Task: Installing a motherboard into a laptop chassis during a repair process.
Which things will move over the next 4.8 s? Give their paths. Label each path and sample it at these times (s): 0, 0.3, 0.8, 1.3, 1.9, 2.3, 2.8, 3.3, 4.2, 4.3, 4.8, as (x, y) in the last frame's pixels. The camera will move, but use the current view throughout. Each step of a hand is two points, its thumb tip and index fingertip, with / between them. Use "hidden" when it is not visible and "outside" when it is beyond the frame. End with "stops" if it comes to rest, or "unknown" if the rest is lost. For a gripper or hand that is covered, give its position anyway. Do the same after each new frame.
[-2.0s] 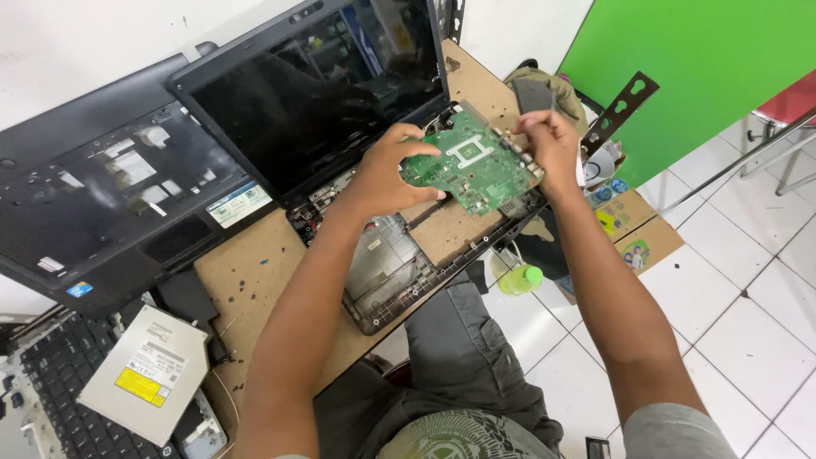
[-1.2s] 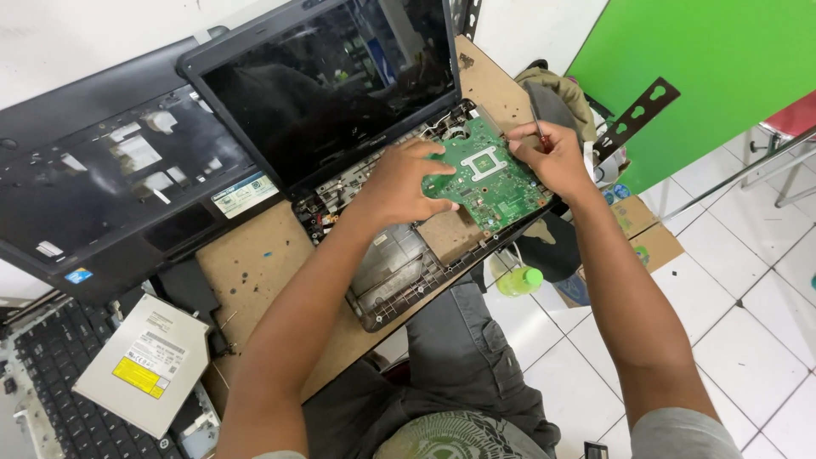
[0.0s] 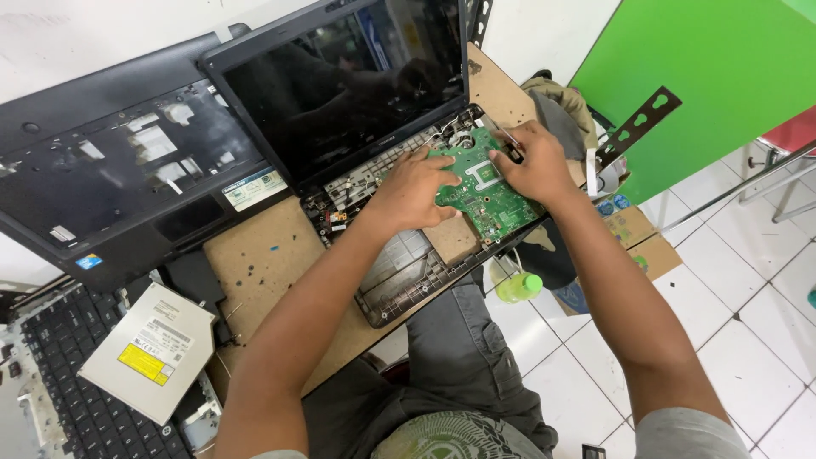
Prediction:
green laptop motherboard: (483, 186) (482, 186) (481, 183) (481, 186) (488, 182) (489, 164) (473, 123) (465, 112) stops
small black-handled screwdriver: (511, 145) (506, 137) (508, 130) (510, 133) (533, 123) hidden hidden hidden hidden hidden hidden
left hand: (455, 213)/(459, 184) (456, 212)/(459, 183) (455, 208)/(461, 176) (454, 215)/(458, 178) (460, 214)/(467, 157) (461, 197)/(457, 143) (451, 169)/(423, 122) (447, 160)/(418, 119) (445, 158)/(416, 120) (445, 161)/(417, 121) (448, 161)/(422, 126)
right hand: (497, 154)/(498, 134) (488, 148)/(501, 126) (490, 145)/(498, 129) (487, 153)/(500, 134) (519, 135)/(512, 128) (542, 122)/(529, 129) (532, 124)/(528, 137) (490, 149)/(504, 147) (491, 148)/(504, 142) (489, 150)/(501, 143) (487, 152)/(496, 145)

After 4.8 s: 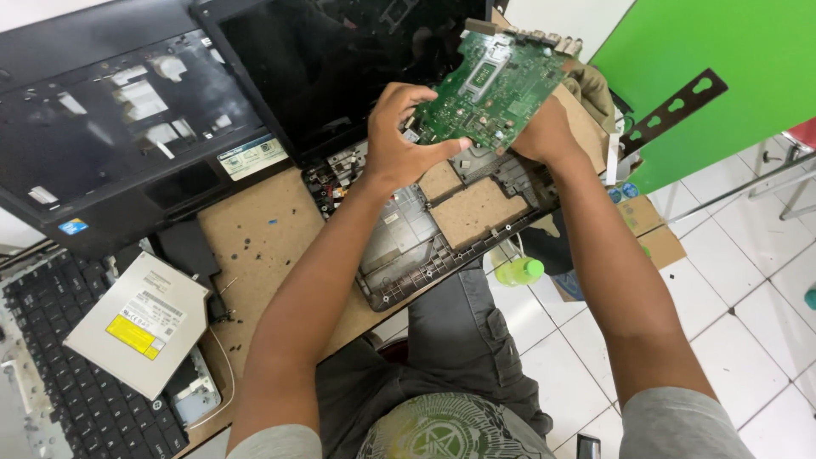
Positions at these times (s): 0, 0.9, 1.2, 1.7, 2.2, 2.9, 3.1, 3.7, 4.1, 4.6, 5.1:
green laptop motherboard: (488, 89) (486, 88) (487, 88) (486, 89) (485, 90) (486, 109) (483, 114) (494, 139) (510, 182) (503, 183) (496, 183)
small black-handled screwdriver: hidden hidden hidden hidden hidden hidden hidden hidden (552, 124) (534, 126) (524, 132)
left hand: (465, 140)/(439, 99) (462, 143)/(431, 98) (462, 142)/(431, 98) (463, 142)/(431, 98) (461, 143)/(430, 100) (460, 158)/(438, 109) (455, 159)/(438, 110) (464, 186)/(452, 126) (475, 214)/(483, 150) (471, 218)/(479, 151) (467, 217)/(472, 147)
right hand: (503, 131)/(513, 124) (513, 117)/(518, 108) (512, 115)/(516, 106) (518, 110)/(520, 100) (522, 106)/(521, 93) (517, 111)/(512, 96) (522, 105)/(518, 89) (570, 58)/(534, 87) (538, 142)/(536, 123) (525, 143)/(522, 132) (527, 138)/(517, 128)

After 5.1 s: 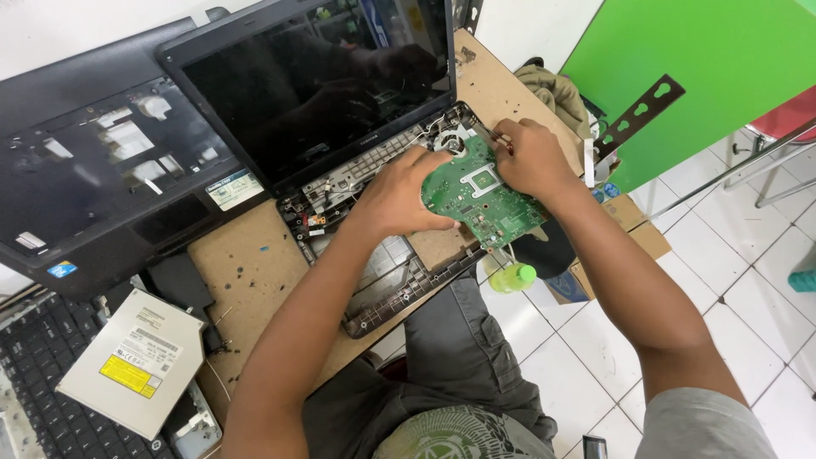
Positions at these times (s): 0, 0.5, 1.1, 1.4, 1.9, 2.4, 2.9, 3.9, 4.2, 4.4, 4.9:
green laptop motherboard: (477, 193) (476, 192) (473, 192) (467, 197) (459, 197) stops
small black-handled screwdriver: (500, 142) (479, 140) (455, 138) (441, 137) (431, 137) (433, 129) (418, 135) (427, 138) (430, 135) (431, 132) (447, 113)
left hand: (451, 228)/(450, 159) (451, 223)/(438, 177) (449, 228)/(437, 165) (453, 226)/(428, 158) (453, 224)/(427, 154) (451, 231)/(433, 157) (447, 228)/(433, 162) (448, 230)/(431, 151) (432, 237)/(433, 153) (424, 238)/(427, 152) (418, 239)/(408, 150)
right hand: (503, 147)/(493, 138) (497, 145)/(492, 143) (478, 144)/(477, 133) (434, 152)/(433, 152) (424, 151)/(430, 154) (436, 146)/(431, 148) (433, 155)/(421, 142) (429, 157)/(423, 136) (429, 148)/(427, 146) (435, 149)/(433, 149) (433, 128)/(426, 129)

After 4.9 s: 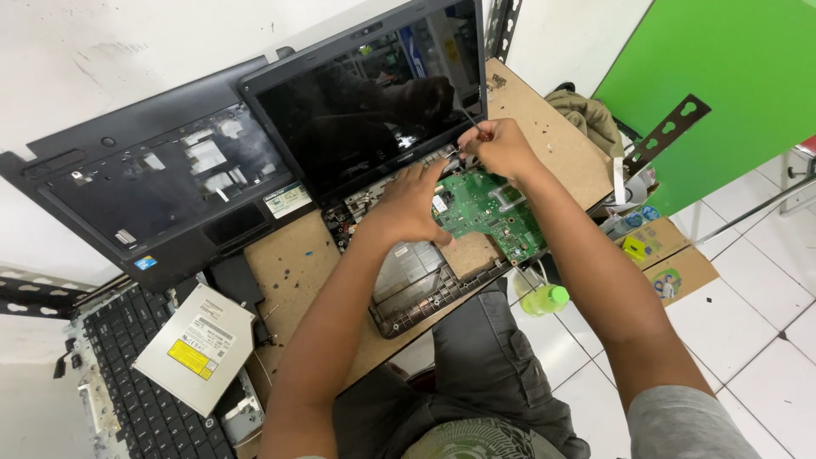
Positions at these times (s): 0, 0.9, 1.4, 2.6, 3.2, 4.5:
small black-handled screwdriver: (479, 131) hidden hidden hidden hidden (480, 149)
thin white laptop wires: hidden (427, 176) (425, 176) (406, 168) (422, 174) (443, 156)
left hand: (450, 246)/(443, 164) (392, 207)/(394, 199) (388, 192)/(390, 199) (379, 173)/(382, 160) (394, 192)/(396, 194) (457, 236)/(441, 204)
right hand: (466, 145)/(459, 146) (514, 235)/(540, 230) (489, 249)/(519, 236) (499, 230)/(517, 222) (496, 232)/(513, 225) (465, 167)/(481, 168)

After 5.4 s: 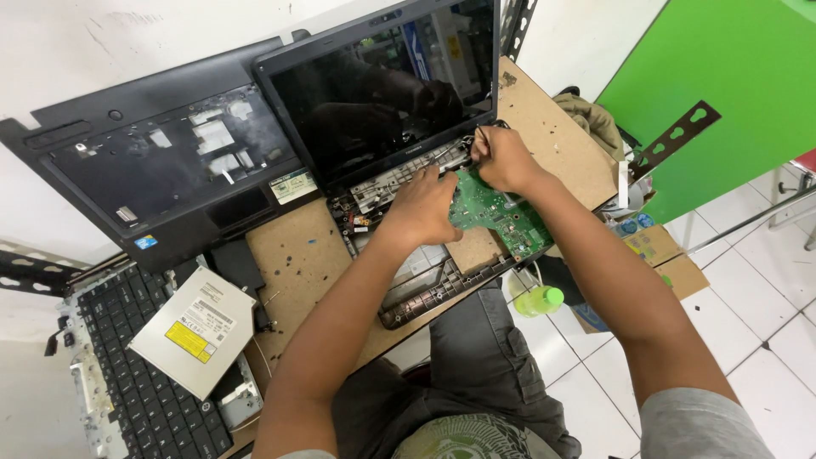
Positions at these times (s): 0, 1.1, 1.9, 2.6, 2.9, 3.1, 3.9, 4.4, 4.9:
small black-handled screwdriver: (485, 140) (497, 150) (560, 155) (563, 199) stops
thin white laptop wires: (449, 152) (452, 151) (449, 153) (449, 153) (449, 153) (449, 153) (474, 142) (478, 143) (444, 166)
left hand: (463, 235)/(452, 183) (460, 234)/(448, 178) (472, 232)/(453, 187) (470, 231)/(449, 176) (467, 241)/(454, 175) (465, 238)/(453, 177) (466, 163)/(466, 164) (472, 169)/(474, 175) (467, 232)/(437, 170)
right hand: (473, 158)/(485, 157) (481, 157)/(496, 158) (531, 172)/(551, 172) (549, 185)/(566, 205) (555, 183)/(563, 205) stops

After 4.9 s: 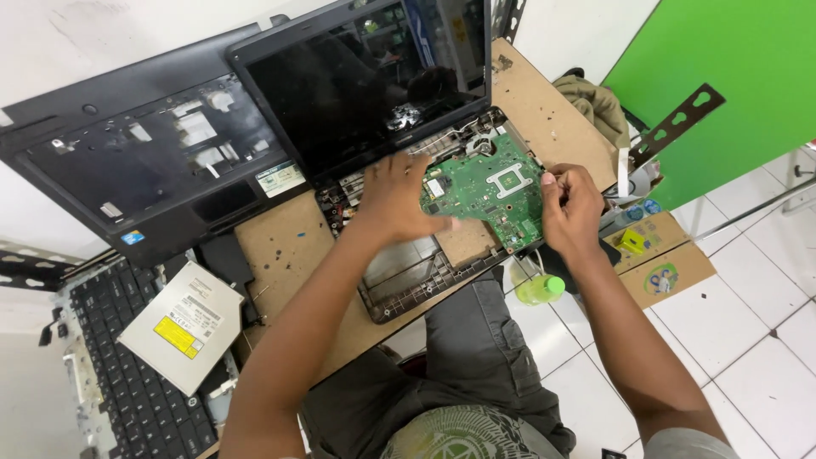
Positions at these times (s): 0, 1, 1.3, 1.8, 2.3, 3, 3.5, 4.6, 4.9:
left hand: (457, 224)/(426, 160) (442, 238)/(409, 181) (440, 243)/(403, 189) (443, 239)/(401, 188) (441, 238)/(405, 184) (441, 234)/(403, 183) (437, 235)/(404, 184) (436, 235)/(404, 184) (437, 236)/(398, 187)
right hand: (551, 172)/(557, 199) (559, 168)/(559, 197) (536, 186)/(559, 201) (545, 183)/(562, 202) stops

